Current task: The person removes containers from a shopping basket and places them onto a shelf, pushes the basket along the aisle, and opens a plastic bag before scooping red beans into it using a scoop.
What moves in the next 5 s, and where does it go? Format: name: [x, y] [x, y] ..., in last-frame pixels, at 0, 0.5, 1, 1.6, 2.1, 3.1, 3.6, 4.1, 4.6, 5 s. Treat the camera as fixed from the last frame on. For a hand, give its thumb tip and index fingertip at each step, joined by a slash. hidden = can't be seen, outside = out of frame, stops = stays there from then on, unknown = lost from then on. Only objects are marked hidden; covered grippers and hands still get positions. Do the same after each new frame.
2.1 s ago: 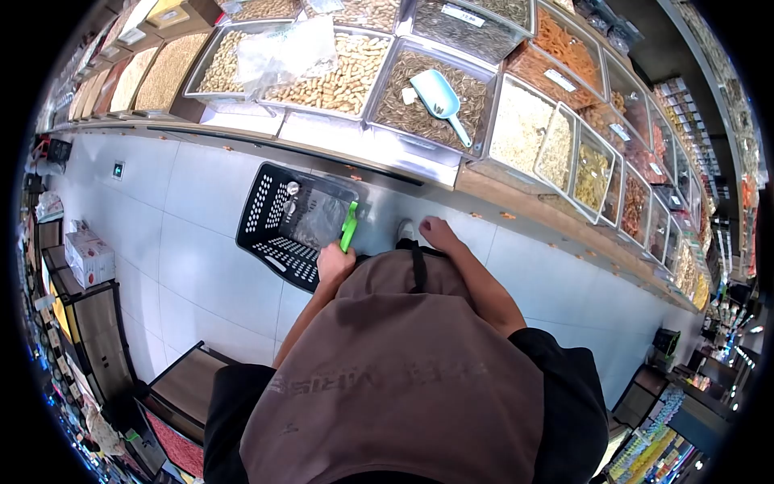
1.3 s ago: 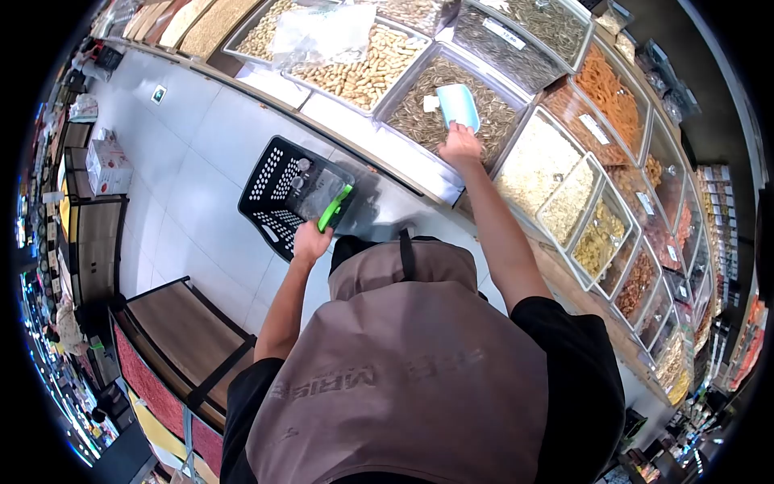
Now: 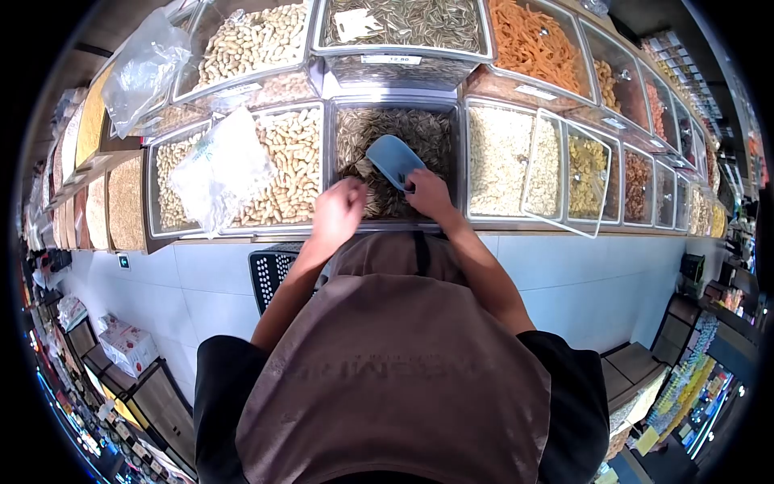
left hand: [357, 188]/[357, 193] [381, 204]/[377, 197] [383, 194]/[381, 191] [384, 201]/[387, 197] [384, 201]/[386, 202] [388, 206]/[389, 209] [387, 200]/[388, 204] [386, 196]/[387, 203] stops
right hand: [410, 194]/[411, 188] [411, 196]/[406, 192] [415, 194]/[410, 190] [390, 201]/[391, 196] [392, 201]/[393, 201] [388, 211]/[392, 205] [392, 205]/[393, 202] stops

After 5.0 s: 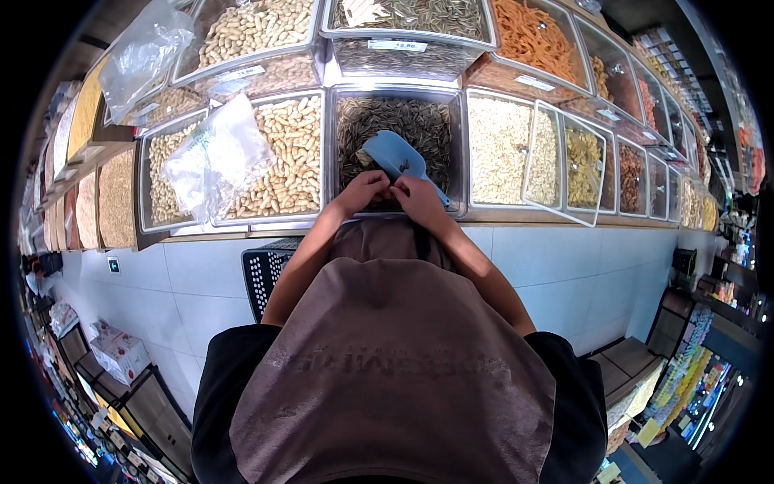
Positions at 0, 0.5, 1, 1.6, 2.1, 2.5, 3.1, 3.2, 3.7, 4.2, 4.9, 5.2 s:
black shopping basket with green handle: [265, 273] [265, 273] [265, 273] [265, 273] [265, 273] [265, 273] [348, 305] [338, 306] [370, 353] [413, 368] [399, 347] [380, 335]
left hand: [387, 181]/[388, 191] [386, 181]/[389, 190] [388, 181]/[388, 188] [376, 187]/[370, 192] [380, 198]/[372, 204] [403, 205]/[395, 204] [376, 340]/[351, 344] [370, 342]/[348, 347] [418, 339]/[409, 341] [471, 343]/[462, 341] [455, 346]/[451, 345] [435, 339]/[428, 338]
right hand: [395, 189]/[399, 189] [395, 187]/[399, 187] [396, 188]/[399, 188] [397, 190]/[402, 188] [525, 177]/[538, 170] [569, 160]/[576, 163] [574, 161]/[578, 160] [571, 164]/[578, 157] [451, 339]/[444, 323] [473, 339]/[464, 338] [457, 319]/[456, 316] [437, 311]/[434, 308]

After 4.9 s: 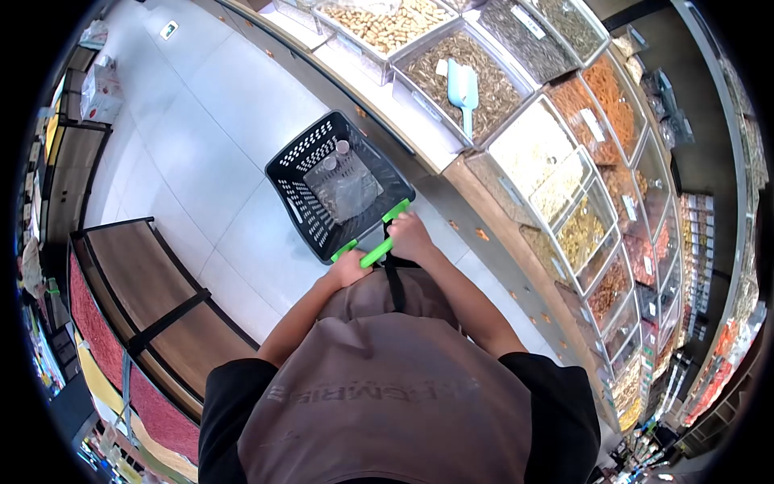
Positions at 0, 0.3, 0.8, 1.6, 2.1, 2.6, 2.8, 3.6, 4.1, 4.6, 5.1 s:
black shopping basket with green handle: [339, 185] [333, 165] [305, 143] [256, 127] [238, 111] [223, 90] [215, 81] [198, 55] [182, 46] [179, 37] [173, 31]
left hand: [370, 268]/[366, 267] [360, 241]/[354, 237] [323, 210]/[317, 207] [286, 182]/[288, 183] [263, 156]/[261, 160] [237, 139]/[238, 138] [227, 127]/[229, 127] [205, 89]/[207, 90] [186, 70]/[188, 72] [182, 63]/[185, 64] [170, 56]/[170, 59]
right hand: [395, 242]/[396, 238] [386, 215]/[386, 213] [354, 184]/[358, 181] [313, 144]/[312, 131] [283, 120]/[290, 110] [264, 99]/[267, 92] [253, 89]/[257, 83] [227, 56]/[232, 51] [209, 40]/[213, 38] [200, 31]/[205, 28] [191, 31]/[193, 27]

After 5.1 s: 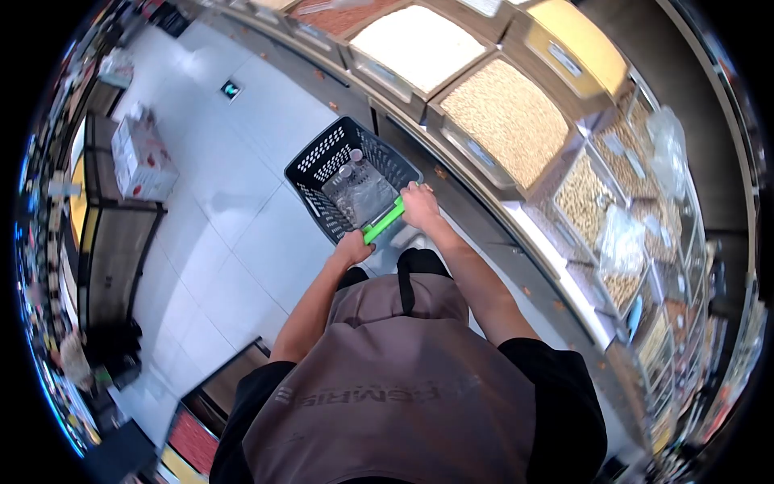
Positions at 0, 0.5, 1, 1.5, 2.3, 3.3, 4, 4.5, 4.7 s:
black shopping basket with green handle: [351, 184] [376, 241] [385, 289] [412, 354] [485, 432] [544, 442] [575, 436] [595, 434] [596, 434]
left hand: [374, 246]/[364, 242] [350, 329]/[346, 315] [340, 351]/[339, 336] [358, 397]/[358, 376] [462, 398]/[462, 398] [523, 436]/[520, 433] [559, 430]/[557, 429] [584, 426]/[581, 425] [586, 426]/[584, 425]
right hand: [408, 209]/[406, 198] [403, 324]/[406, 314] [386, 356]/[389, 351] [394, 404]/[397, 400] [436, 434]/[441, 434] [504, 459]/[503, 457] [544, 453]/[542, 453] [576, 440]/[575, 442] [580, 439]/[578, 440]

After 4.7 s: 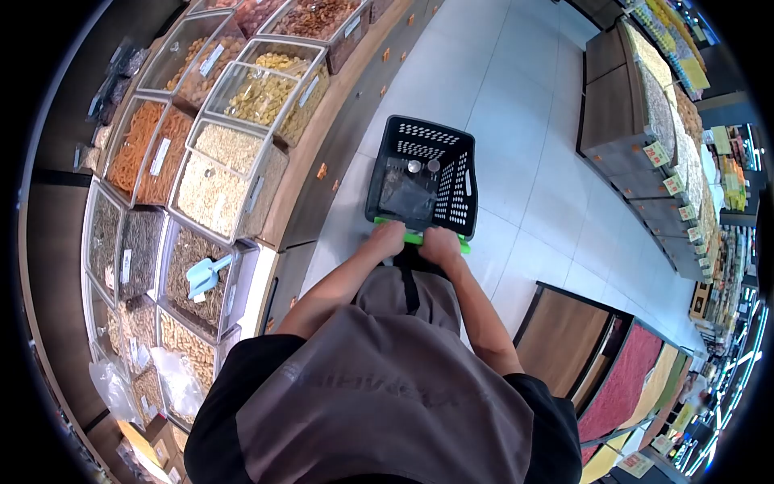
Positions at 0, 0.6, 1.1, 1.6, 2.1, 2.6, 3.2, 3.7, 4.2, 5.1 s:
black shopping basket with green handle: [423, 178] [427, 133] [434, 103] [451, 64] [458, 43] [465, 25] [484, 10] [488, 4] [475, 6] [470, 7]
left hand: [398, 238]/[399, 235] [406, 174]/[409, 172] [411, 120]/[412, 119] [430, 56]/[432, 57] [445, 32]/[445, 34] [458, 11]/[456, 12] outside outside outside [475, 12]/[471, 16]
right hand: [424, 246]/[430, 243] [437, 175]/[439, 177] [441, 120]/[442, 122] [454, 59]/[462, 64] [466, 31]/[474, 37] [477, 8]/[482, 13] outside outside outside [538, 46]/[540, 53]

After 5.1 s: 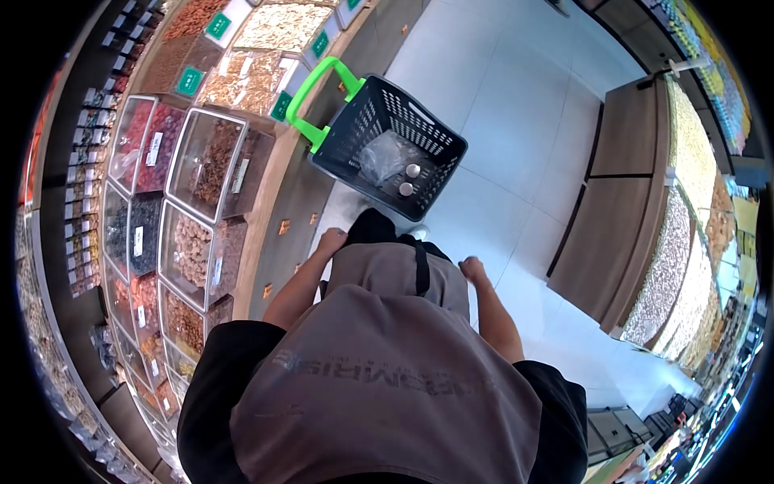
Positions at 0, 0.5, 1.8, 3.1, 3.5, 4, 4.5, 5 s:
clear jar of red dried fruit: [405, 190] [405, 190] [405, 190] [395, 155] [479, 210] [558, 303] [481, 396] [232, 356]
clear jar of dark brown dried fruit: [412, 172] [412, 172] [412, 172] [442, 132] [582, 220] [577, 274] [525, 344] [286, 302]
left hand: [346, 234]/[345, 235] [351, 232]/[351, 236] [412, 183]/[411, 180] [395, 184]/[387, 163] [431, 184]/[471, 172] [532, 275]/[518, 242] [465, 381]/[481, 323] [277, 328]/[264, 294]
right hand: [458, 262]/[463, 267] [432, 238]/[438, 242] [430, 154]/[432, 150] [461, 133]/[452, 118] [602, 188]/[559, 164] [590, 229]/[545, 241] [553, 352]/[496, 351] [286, 299]/[272, 280]

